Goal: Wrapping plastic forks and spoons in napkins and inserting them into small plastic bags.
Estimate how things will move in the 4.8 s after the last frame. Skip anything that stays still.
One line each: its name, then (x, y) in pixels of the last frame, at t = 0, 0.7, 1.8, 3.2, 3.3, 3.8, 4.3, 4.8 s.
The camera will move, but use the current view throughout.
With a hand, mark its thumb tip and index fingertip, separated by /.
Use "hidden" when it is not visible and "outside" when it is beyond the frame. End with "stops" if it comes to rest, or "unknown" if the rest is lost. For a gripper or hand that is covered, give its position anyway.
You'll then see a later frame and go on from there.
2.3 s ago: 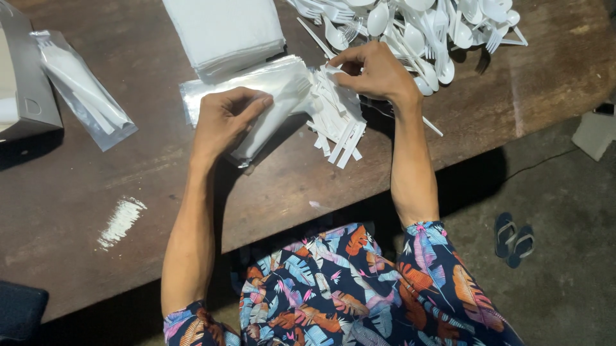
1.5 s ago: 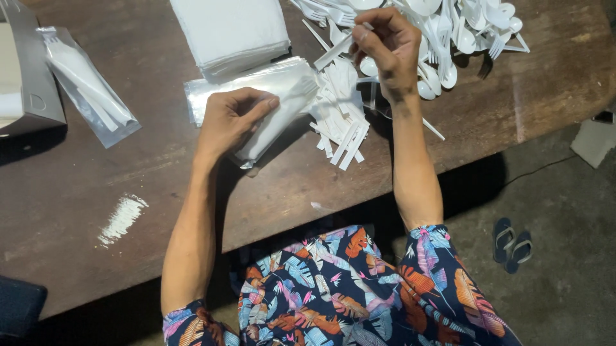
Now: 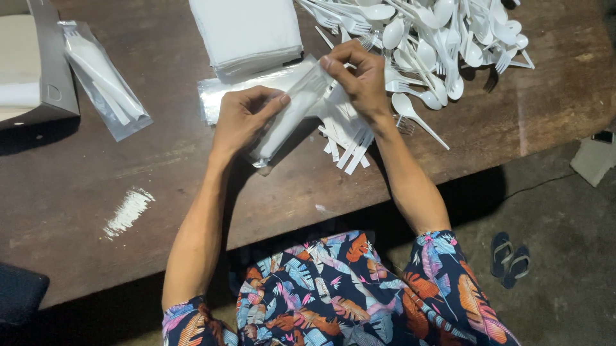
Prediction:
clear plastic bag with wrapped cutlery: (292, 111) (294, 106) (321, 89) (311, 90) (315, 84) (313, 74) (292, 69) (293, 58)
left hand: (286, 99)/(288, 96) (289, 98)/(288, 94) (308, 119)/(304, 89) (308, 118)/(303, 93) (305, 116)/(303, 94) (285, 99)/(281, 86) (260, 79)/(248, 68) (258, 81)/(252, 79)
right hand: (324, 61)/(327, 67) (320, 85)/(305, 78) (343, 70)/(358, 51) (322, 67)/(325, 59) (332, 59)/(337, 55) (356, 43)/(360, 38) (342, 51)/(343, 38) (340, 40)/(349, 10)

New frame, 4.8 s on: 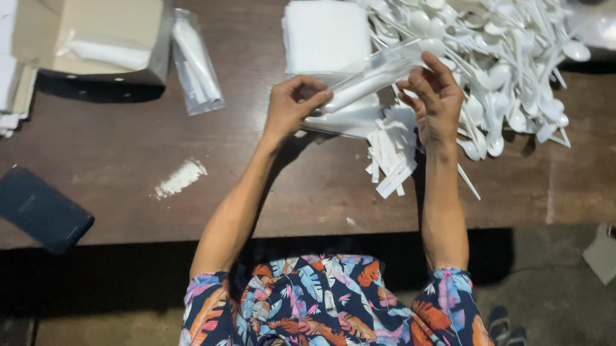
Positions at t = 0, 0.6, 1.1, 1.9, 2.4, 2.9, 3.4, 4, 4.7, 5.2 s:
clear plastic bag with wrapped cutlery: (366, 82) (353, 66) (348, 43) (212, 47) (220, 55) stops
white paper napkin: hidden hidden hidden (329, 36) (329, 36) (329, 36) (332, 39) (319, 126) (315, 173) (320, 173)
left hand: (330, 93)/(325, 90) (331, 85)/(323, 77) (325, 85)/(320, 78) (214, 84)/(202, 78) (269, 85)/(259, 76) (309, 88)/(311, 68) (326, 81)/(327, 74) (312, 159)/(311, 144) (317, 195)/(318, 157) (310, 212)/(312, 144)
right hand: (412, 76)/(424, 55) (367, 80)/(367, 78) (343, 64)/(347, 54) (222, 64)/(227, 46) (307, 73)/(305, 58) (356, 75)/(344, 61) (350, 74)/(348, 67) (349, 146)/(342, 137) (324, 190)/(320, 156) (329, 193)/(333, 158)

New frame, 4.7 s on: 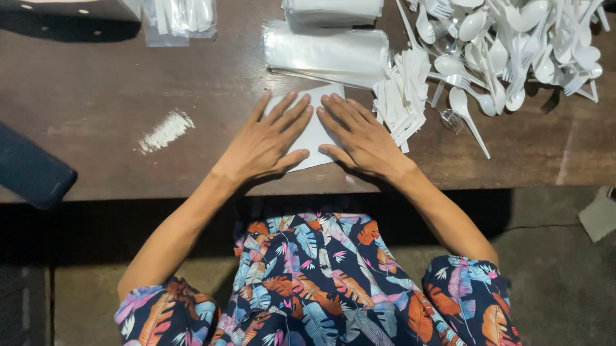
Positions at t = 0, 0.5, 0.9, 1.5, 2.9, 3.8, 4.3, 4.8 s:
white paper napkin: (310, 130) (314, 131) (322, 141) stops
white plastic spoon: hidden hidden hidden (520, 35) (516, 33) (542, 15) (554, 6) outside
left hand: (310, 154)/(313, 112) (303, 172)/(306, 97) (330, 123)/(333, 85) outside unknown
right hand: (318, 148)/(315, 110) (325, 152)/(330, 113) (433, 61)/(436, 49) (516, 38)/(524, 16) (505, 25)/(518, 20) (529, 17)/(549, 12) (558, 13)/(570, 2) (556, 16)/(564, 1)

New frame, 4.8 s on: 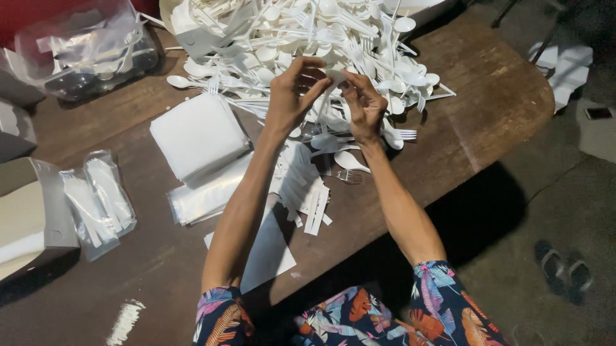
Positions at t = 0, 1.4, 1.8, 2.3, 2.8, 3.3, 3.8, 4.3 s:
white paper napkin: (262, 250) (262, 250) (262, 250) (252, 243) (251, 239) (252, 241) (247, 242) (252, 237)
white plastic spoon: (334, 79) (227, 213) (219, 225) (234, 228) (234, 228) (237, 220) (239, 236) (242, 235)
white plastic fork: (332, 77) (225, 212) (218, 225) (232, 228) (232, 228) (235, 220) (237, 236) (239, 235)
left hand: (331, 83)/(324, 69) (205, 211)/(206, 209) (189, 225)/(190, 225) (211, 225)/(212, 226) (212, 222)/(211, 222) (212, 225)/(207, 226) stops
right hand: (345, 86)/(343, 76) (242, 217)/(240, 209) (246, 241)/(239, 213) (253, 237)/(247, 220) (254, 234)/(251, 225) (253, 222)/(252, 213) (255, 250)/(262, 229) (258, 207)/(260, 201)

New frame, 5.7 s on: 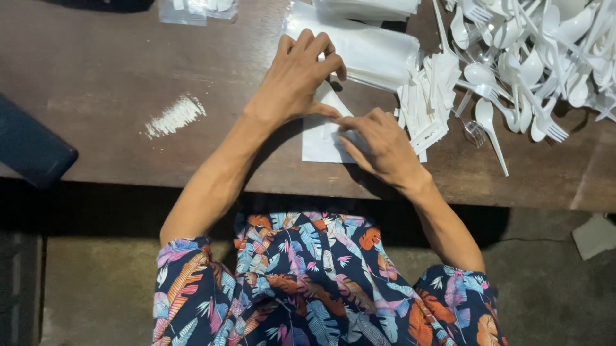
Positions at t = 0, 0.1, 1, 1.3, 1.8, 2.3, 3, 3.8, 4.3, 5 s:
white paper napkin: (331, 128) (332, 128) (343, 125) (348, 118) (345, 114) (348, 62) (345, 67) (371, 47) (373, 49) (352, 65)
white plastic spoon: hidden hidden hidden hidden hidden (369, 47) (358, 48) (394, 22) (407, 14) (369, 38)
white plastic fork: hidden hidden hidden hidden hidden (368, 43) (357, 46) (395, 17) (408, 12) (371, 33)
left hand: (341, 122)/(339, 75) (341, 122)/(338, 75) (352, 121)/(343, 98) (353, 109)/(344, 89) (352, 103)/(342, 83) (361, 68)/outside (364, 70)/(357, 59) (350, 60)/(339, 48) (328, 19)/(331, 6) (354, 77)/(367, 58)
right hand: (341, 137)/(343, 121) (344, 129)/(353, 109) (352, 125)/(354, 111) (354, 118)/(357, 122) (349, 114)/(356, 122) (365, 77)/(362, 77) (362, 85)/(358, 69) (387, 55)/(389, 44) (399, 59)/(395, 53) (368, 68)/(369, 60)

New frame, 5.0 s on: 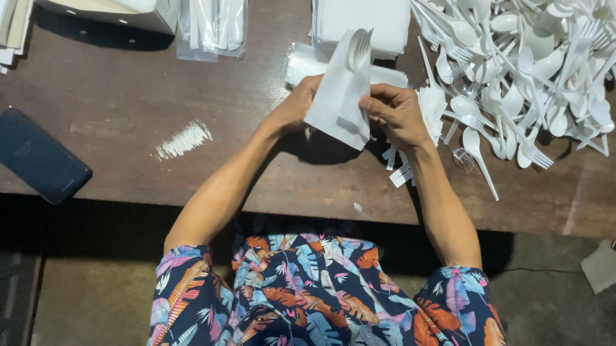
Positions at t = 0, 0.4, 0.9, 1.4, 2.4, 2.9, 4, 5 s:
white paper napkin: (344, 96) (354, 101) (359, 97) (352, 91) (355, 87) (349, 78) (354, 93) (344, 92)
white plastic spoon: (358, 73) (350, 78) (343, 77) (333, 75) (340, 69) (333, 57) (340, 68) (343, 76)
white plastic fork: (360, 69) (352, 75) (342, 74) (332, 73) (339, 66) (332, 54) (340, 65) (343, 74)
left hand: (344, 106)/(356, 90) (354, 111)/(365, 85) (358, 89)/(352, 85) (351, 80)/(345, 83) (350, 81)/(349, 61) (342, 69)/(338, 57) (350, 85)/(348, 68) (352, 92)/(349, 71)
right hand: (359, 99)/(359, 92) (356, 107)/(354, 99) (350, 112)/(355, 105) (369, 92)/(364, 109) (351, 99)/(353, 83) (341, 109)/(341, 102) (389, 80)/(392, 75) (347, 107)/(353, 87)

